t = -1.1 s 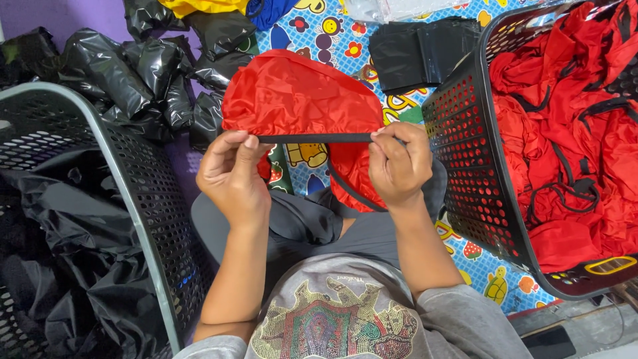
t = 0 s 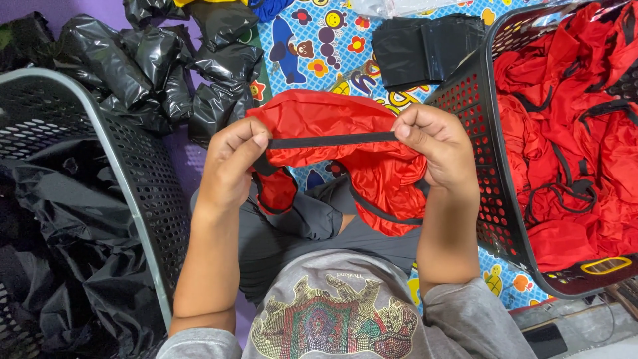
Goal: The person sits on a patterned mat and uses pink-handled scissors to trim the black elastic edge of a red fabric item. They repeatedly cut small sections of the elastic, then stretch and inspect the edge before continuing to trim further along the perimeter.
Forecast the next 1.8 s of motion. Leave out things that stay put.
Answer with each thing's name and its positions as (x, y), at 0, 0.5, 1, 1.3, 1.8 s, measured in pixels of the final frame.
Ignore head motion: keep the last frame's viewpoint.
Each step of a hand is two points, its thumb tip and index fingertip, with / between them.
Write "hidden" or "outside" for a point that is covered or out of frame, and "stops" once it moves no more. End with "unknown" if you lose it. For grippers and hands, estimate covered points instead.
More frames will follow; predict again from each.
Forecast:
red fabric cover with black elastic edge: (331, 135) (331, 132) (317, 99) (311, 99) (308, 108)
left hand: (262, 137)/(266, 150) (289, 151)/(281, 147) (237, 109)/(246, 120) (217, 116)/(221, 135) (336, 140)/(338, 130)
right hand: (400, 125)/(397, 133) (395, 127)/(390, 128) (421, 117)/(417, 129) (431, 125)/(421, 137) (368, 136)/(371, 150)

